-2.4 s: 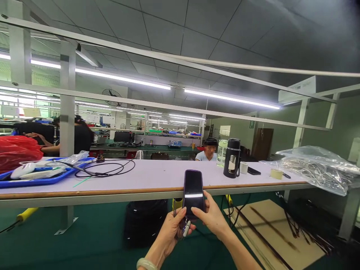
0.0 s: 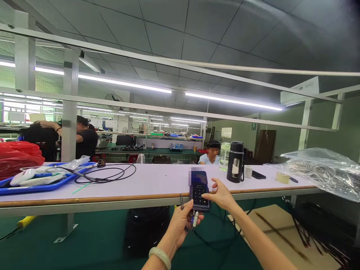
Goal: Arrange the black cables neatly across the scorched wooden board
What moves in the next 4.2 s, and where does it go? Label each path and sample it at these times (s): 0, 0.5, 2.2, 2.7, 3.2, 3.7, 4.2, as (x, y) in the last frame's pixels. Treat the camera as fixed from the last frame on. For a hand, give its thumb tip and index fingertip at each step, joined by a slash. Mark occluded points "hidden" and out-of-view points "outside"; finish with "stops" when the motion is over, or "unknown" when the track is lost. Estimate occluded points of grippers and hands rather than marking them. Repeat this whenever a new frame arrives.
smartphone with lanyard and keys: (200, 191) (200, 191) (201, 190) (198, 177) (204, 188) stops
left hand: (195, 199)/(199, 204) (195, 200)/(198, 205) (194, 194)/(198, 201) (192, 165)/(192, 169) (183, 176)/(173, 174) outside unknown
right hand: (204, 195)/(211, 179) (201, 198)/(211, 179) (208, 179)/(213, 177) (238, 210)/(234, 209) outside outside outside

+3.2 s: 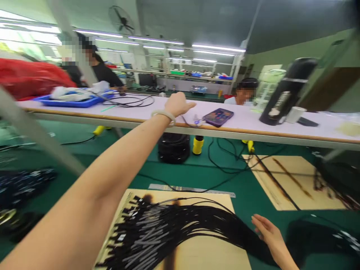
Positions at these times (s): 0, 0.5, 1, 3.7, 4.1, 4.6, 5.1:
large bundle of black cables: (188, 224) (186, 227) (188, 233) (249, 204) (210, 184) (204, 192) (202, 196)
left hand: (196, 105)/(184, 104) (167, 249)/(171, 240) outside (251, 200)/(259, 203) (250, 209)/(254, 197) (244, 204)/(235, 192) (201, 189)/(191, 189)
right hand: (251, 219)/(252, 217) (198, 257)/(193, 240) outside/(178, 250) unknown

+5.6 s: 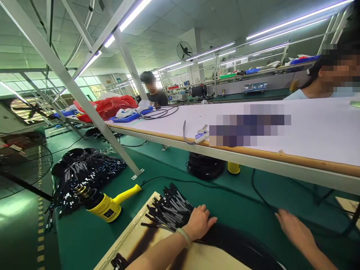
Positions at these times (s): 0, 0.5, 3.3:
large bundle of black cables: (219, 235) (217, 232) (215, 219)
left hand: (215, 218)/(207, 218) (189, 237)/(196, 204) (149, 258)/(158, 239)
right hand: (277, 214)/(278, 218) outside/(262, 253) unknown

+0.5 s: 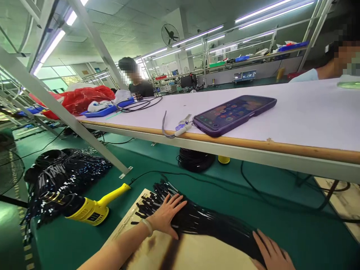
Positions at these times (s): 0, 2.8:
large bundle of black cables: (208, 224) (206, 212)
left hand: (180, 233)/(187, 199) (141, 258)/(149, 238)

